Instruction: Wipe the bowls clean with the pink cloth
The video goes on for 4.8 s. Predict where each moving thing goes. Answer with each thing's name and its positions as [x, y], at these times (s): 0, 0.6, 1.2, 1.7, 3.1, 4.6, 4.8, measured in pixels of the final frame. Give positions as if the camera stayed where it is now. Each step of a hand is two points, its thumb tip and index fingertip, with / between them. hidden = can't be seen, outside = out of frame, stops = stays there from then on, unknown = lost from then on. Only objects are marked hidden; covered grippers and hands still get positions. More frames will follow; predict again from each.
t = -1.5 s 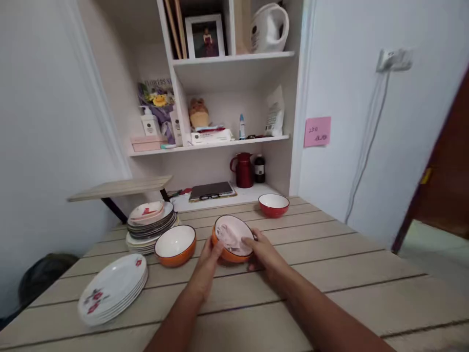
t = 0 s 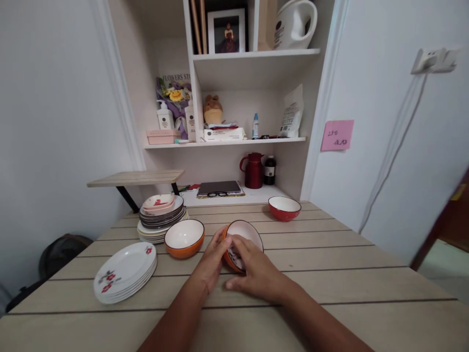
orange bowl with white inside: [243, 246] [238, 243] [239, 241] [234, 243] [234, 245] [234, 241] [236, 240]
left hand: [231, 237]/[229, 227] [225, 233]/[228, 225] [229, 237]/[226, 224] [222, 232]/[228, 226] [229, 242]/[228, 229] [221, 233]/[227, 227] [228, 238]/[225, 223]
right hand: [227, 284]/[225, 239] [236, 266]/[227, 257] [234, 267]/[224, 254] [249, 266]/[228, 261] [241, 260]/[231, 259] [233, 267]/[230, 261] [233, 266]/[229, 257]

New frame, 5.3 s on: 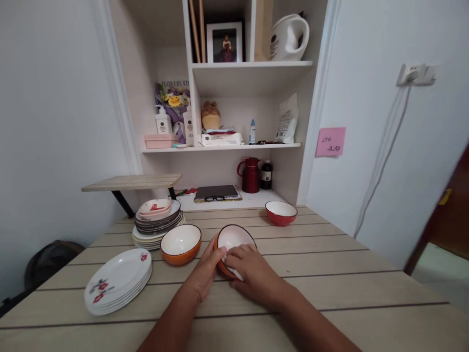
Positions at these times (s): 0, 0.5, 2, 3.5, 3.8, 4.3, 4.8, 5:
pale pink cloth: [233, 268] [226, 261] [229, 262] [229, 265] [235, 265] [227, 259] [234, 260] [233, 260]
left hand: [227, 247]/[226, 231] [217, 237]/[226, 234] [220, 241]/[221, 228] [225, 247]/[226, 232] [222, 246]/[225, 233] [212, 234]/[224, 229] unknown
right hand: [232, 282]/[225, 270] [230, 273]/[224, 266] [229, 272]/[226, 266] [229, 281]/[224, 270] [245, 268]/[234, 270] [231, 269]/[223, 262] [232, 268]/[227, 262] [233, 272]/[227, 265]

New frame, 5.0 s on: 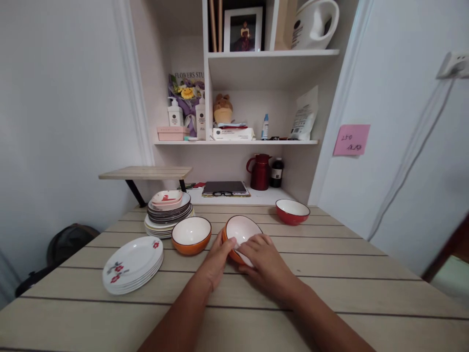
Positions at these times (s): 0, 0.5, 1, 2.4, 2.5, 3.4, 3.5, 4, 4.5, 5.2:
left hand: [236, 238]/[236, 226] [230, 232]/[234, 223] [236, 241]/[234, 225] [233, 239]/[235, 224] [230, 233]/[235, 224] [236, 245]/[236, 225] [233, 241]/[236, 226] [232, 233]/[230, 220] [237, 238]/[234, 224] [225, 228]/[233, 224]
right hand: [242, 266]/[237, 258] [239, 269]/[238, 258] [241, 274]/[239, 264] [256, 265]/[244, 260] [247, 266]/[239, 259] [256, 262]/[245, 258] [251, 264]/[242, 261] [238, 268]/[236, 257] [234, 270]/[233, 259] [238, 270]/[238, 258]

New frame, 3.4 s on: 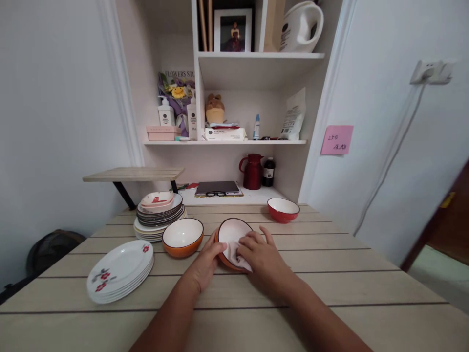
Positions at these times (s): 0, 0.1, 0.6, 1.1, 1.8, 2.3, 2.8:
left hand: [228, 245]/[228, 225] [225, 242]/[228, 226] [224, 234]/[222, 221] [228, 238]/[226, 224] [217, 229]/[225, 225] [225, 239]/[222, 220] [228, 238]/[216, 220]
right hand: [248, 262]/[237, 258] [243, 264]/[234, 262] [230, 269]/[228, 258] [227, 271]/[225, 260] [231, 271]/[231, 259] [231, 267]/[230, 255] [228, 261]/[227, 250]

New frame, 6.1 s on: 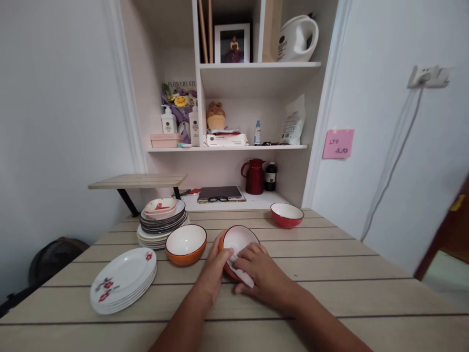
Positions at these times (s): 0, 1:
right hand: [233, 293]/[232, 272] [242, 282]/[229, 271]

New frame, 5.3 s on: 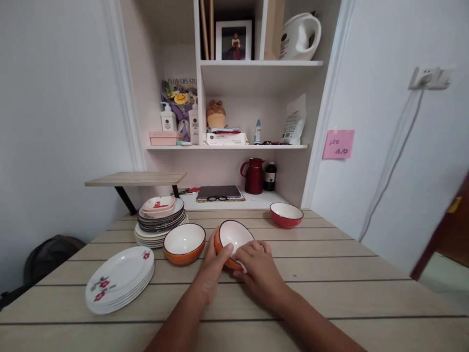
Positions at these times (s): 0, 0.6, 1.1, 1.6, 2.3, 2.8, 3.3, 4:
pale pink cloth: [237, 259] [239, 264] [242, 261] [241, 265] [242, 262] [240, 261] [237, 263] [242, 251]
left hand: [231, 243]/[219, 225] [230, 246]/[225, 228] [223, 238]/[225, 225] unknown
right hand: [237, 271]/[235, 266] [248, 269]/[236, 268] [240, 270]/[236, 268] [238, 270]/[233, 268] [248, 271]/[237, 265] [242, 271]/[236, 266] [238, 268]/[231, 263] [234, 260]/[237, 260]

